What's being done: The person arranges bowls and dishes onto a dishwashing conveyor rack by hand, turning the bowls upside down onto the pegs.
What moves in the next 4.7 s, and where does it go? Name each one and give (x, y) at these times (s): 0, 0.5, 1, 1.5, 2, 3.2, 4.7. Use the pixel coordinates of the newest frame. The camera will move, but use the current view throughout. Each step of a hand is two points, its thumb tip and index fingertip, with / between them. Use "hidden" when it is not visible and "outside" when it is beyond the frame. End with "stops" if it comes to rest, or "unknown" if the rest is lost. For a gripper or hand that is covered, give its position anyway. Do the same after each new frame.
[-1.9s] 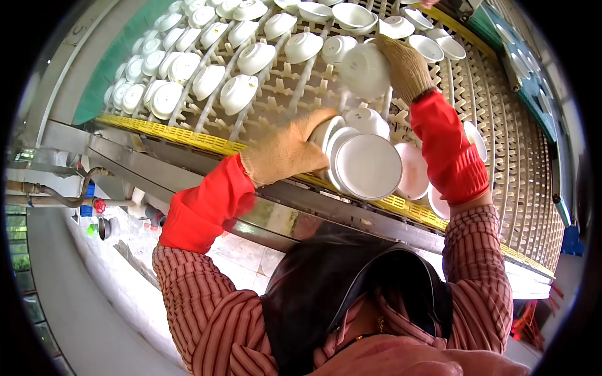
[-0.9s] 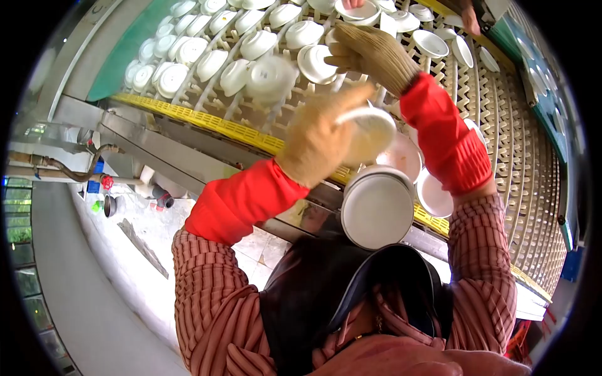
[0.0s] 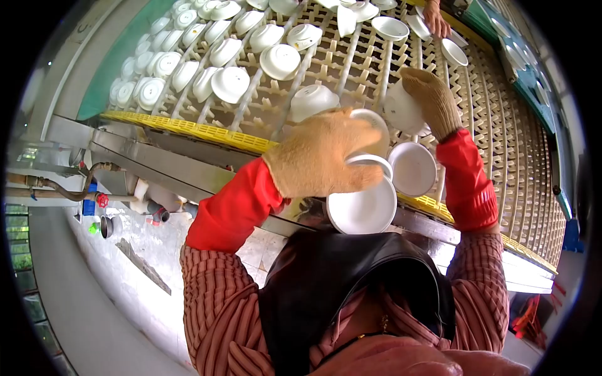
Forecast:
stained white bowl: (368, 133) (368, 133) (368, 133) (368, 133) (368, 133) (368, 133) (396, 150)
white bowl: (362, 193) (326, 131) (275, 106) (314, 86) (363, 95) hidden hidden
white bowl: (412, 169) (412, 169) (412, 169) (412, 169) (412, 169) (459, 193) (484, 167)
white bowl: (404, 106) (332, 61) stops
white bowl: hidden (446, 114) (449, 114) (381, 69) (381, 69) hidden hidden
left hand: (374, 169)/(369, 140) (312, 116)/(328, 95) (300, 122)/(289, 90) (320, 92)/(320, 67) (382, 115)/(368, 97) (435, 88)/(431, 79) (403, 146)/(398, 127)
right hand: (404, 82)/(401, 69) (390, 110)/(393, 89) (410, 104)/(412, 101) (421, 103)/(428, 86) (453, 98)/(452, 91) (476, 182)/(472, 176) (486, 167)/(485, 143)

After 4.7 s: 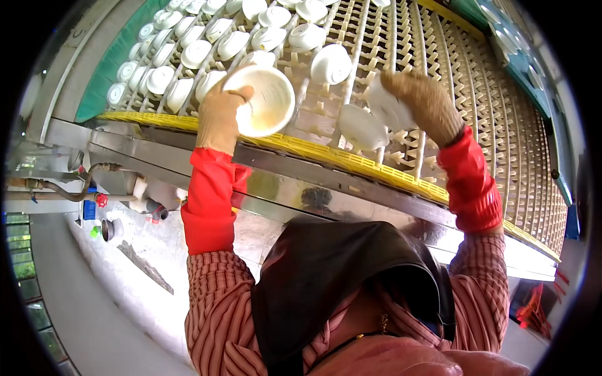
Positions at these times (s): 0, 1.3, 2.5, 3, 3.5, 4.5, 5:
stained white bowl: (261, 100) (263, 85) (392, 110) (408, 119) (457, 145) (463, 164) (463, 114)
left hand: (246, 90)/(245, 76) (271, 81)/(259, 81) (425, 108)/(423, 98) (432, 117)/(444, 102) (469, 133)/(484, 121) (482, 150)/(483, 137) (483, 107)/(483, 86)
right hand: (375, 94)/(371, 68) (516, 255)/(521, 243) (373, 241)/(371, 245) (390, 268)/(388, 269) (524, 326)/(527, 321) (514, 123)/(494, 114) (490, 131)/(475, 133)

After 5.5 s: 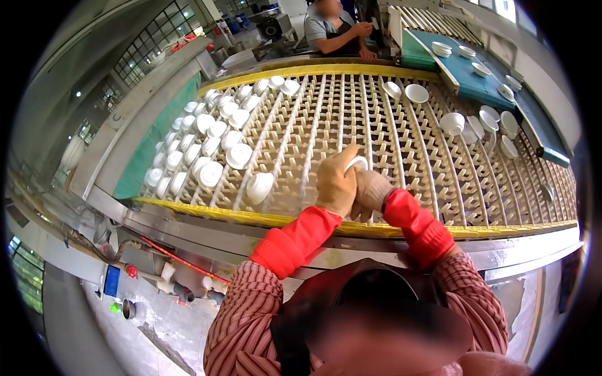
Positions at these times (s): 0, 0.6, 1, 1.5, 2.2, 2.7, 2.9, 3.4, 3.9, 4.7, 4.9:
stained white bowl: (356, 169) (358, 173) (327, 157) (389, 168) (416, 176) (372, 171) (315, 144) (294, 147) (306, 155) stops
left hand: (352, 164)/(356, 148) (344, 165)/(353, 154) (317, 148)/(316, 137) (388, 162)/(384, 138) (415, 173)/(420, 151) (366, 164)/(362, 164) (314, 138)/(308, 133) (309, 156)/(304, 142) (338, 174)/(327, 166) (445, 196)/(445, 182) (459, 197)/(460, 180)
right hand: (343, 188)/(345, 200) (352, 202)/(359, 203) (413, 146)/(395, 140) (396, 165)/(361, 174) (379, 201)/(373, 186) (389, 204)/(386, 197) (418, 184)/(411, 182) (559, 261)/(556, 254) (549, 275)/(552, 273) (499, 142)/(498, 139) (504, 147)/(503, 150)

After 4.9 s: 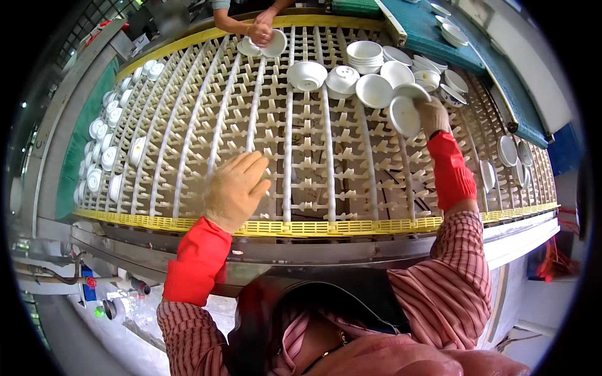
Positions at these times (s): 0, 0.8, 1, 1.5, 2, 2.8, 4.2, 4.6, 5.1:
white bowl: (405, 115) (238, 154) (198, 159) (189, 166) stops
white bowl: (412, 96) (308, 193) (308, 193) (308, 193) (316, 191) hidden (220, 173) stops
white bowl: (307, 75) (308, 78) (313, 110) (205, 120) (204, 107) stops
white bowl: (374, 90) (374, 90) (374, 90) (374, 90) (377, 90) (249, 84) (238, 121) stops
white bowl: (397, 74) (397, 74) (397, 74) (397, 74) (397, 74) (397, 74) (316, 103) (276, 132) (276, 139)
left hand: (267, 184)/(266, 160) (245, 159)/(236, 150) (180, 138)/(187, 144) (249, 164)/(241, 149) (307, 204)/(303, 205) (234, 153)/(225, 157) (299, 152)/(283, 132) (294, 151)/(274, 134) (296, 158)/(277, 148)
right hand: (413, 97)/(415, 101) (296, 92)/(310, 90) (300, 103)/(307, 102) (243, 103)/(251, 96) (364, 107)/(373, 101) (271, 82)/(266, 80) (334, 86)/(329, 87) (327, 95)/(324, 62) (332, 82)/(327, 58)

